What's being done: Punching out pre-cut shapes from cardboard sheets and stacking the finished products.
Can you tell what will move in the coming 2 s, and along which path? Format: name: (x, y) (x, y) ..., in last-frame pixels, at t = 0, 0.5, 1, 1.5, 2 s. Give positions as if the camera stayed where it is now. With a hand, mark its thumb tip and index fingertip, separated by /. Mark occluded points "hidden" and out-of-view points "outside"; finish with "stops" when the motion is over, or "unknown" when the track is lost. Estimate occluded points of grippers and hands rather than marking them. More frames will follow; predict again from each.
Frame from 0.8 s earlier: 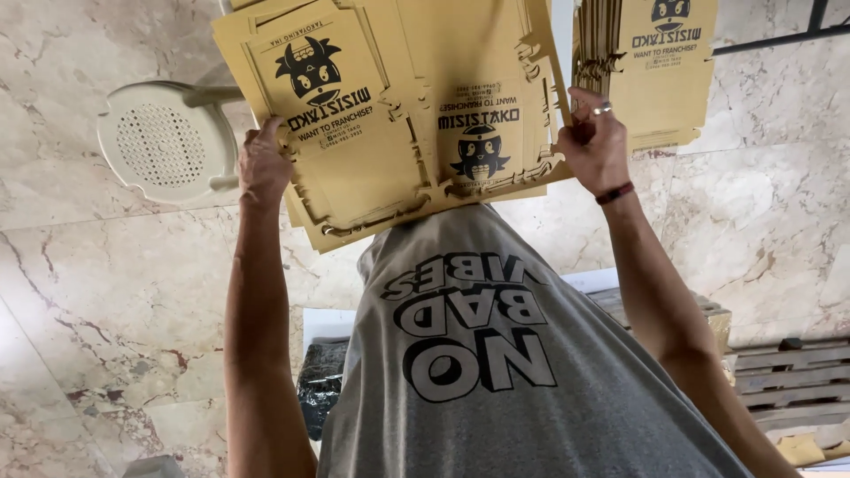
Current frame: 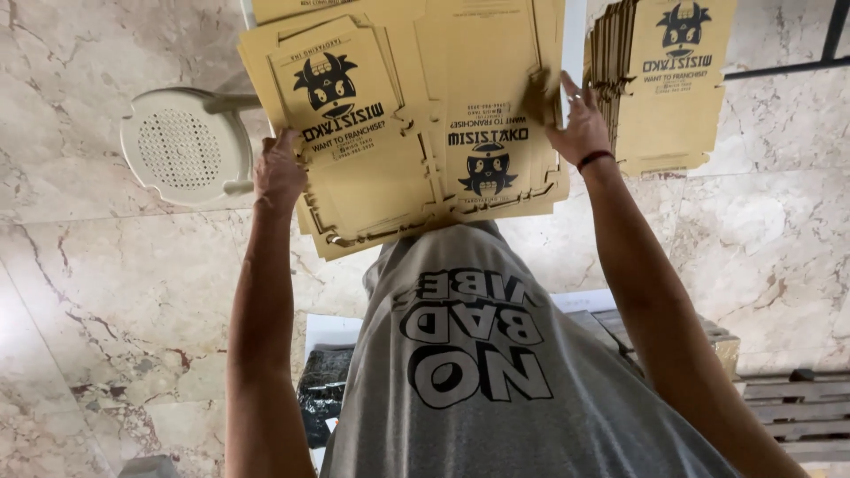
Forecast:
die-cut cardboard scrap frame: (414, 109) (411, 102) (422, 107) (445, 111) (445, 100)
left hand: (287, 166)/(298, 132) (288, 169)/(299, 134) (275, 167)/(298, 134) (228, 169)/(232, 115) (332, 156)/(339, 104)
right hand: (549, 117)/(564, 73) (557, 101)/(533, 61) (577, 91)/(544, 68) (658, 99)/(632, 52) (591, 117)/(578, 75)

